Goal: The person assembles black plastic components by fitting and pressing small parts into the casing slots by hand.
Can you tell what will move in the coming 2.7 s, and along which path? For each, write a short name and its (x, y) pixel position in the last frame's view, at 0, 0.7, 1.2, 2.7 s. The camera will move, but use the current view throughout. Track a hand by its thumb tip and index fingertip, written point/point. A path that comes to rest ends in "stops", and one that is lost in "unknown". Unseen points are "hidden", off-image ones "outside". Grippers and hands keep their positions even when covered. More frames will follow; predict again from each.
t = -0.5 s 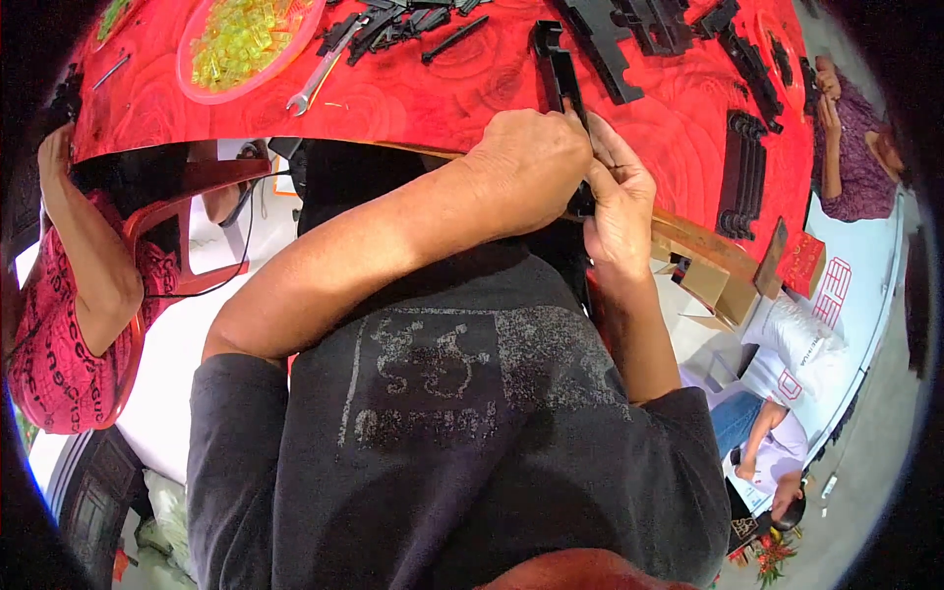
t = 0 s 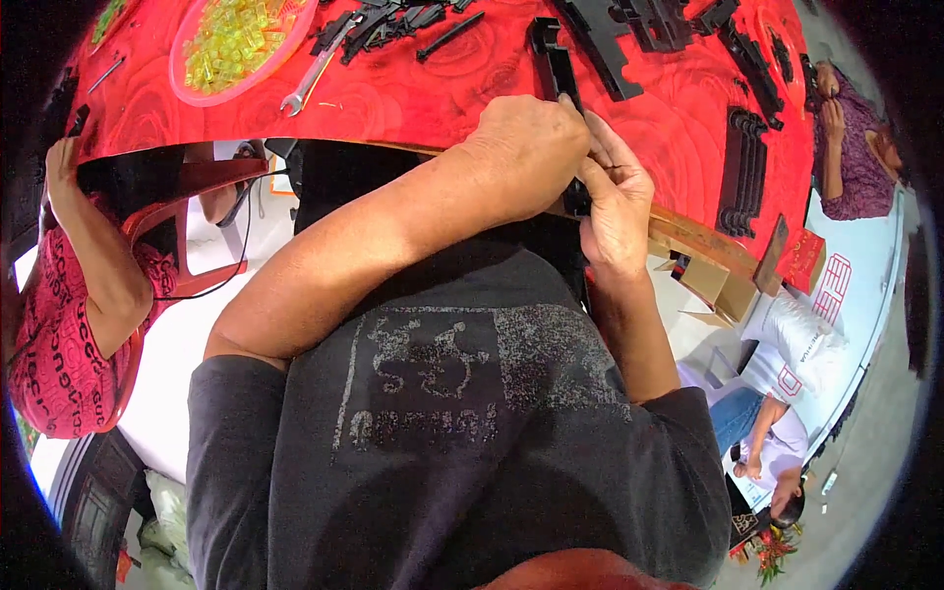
left hand: (554, 164)/(551, 140) (558, 182)/(562, 151) (548, 169)/(560, 112) (365, 30)/(354, 30)
right hand: (570, 155)/(582, 115) (572, 151)/(586, 115) (568, 149)/(582, 113) (563, 132)/(567, 94)

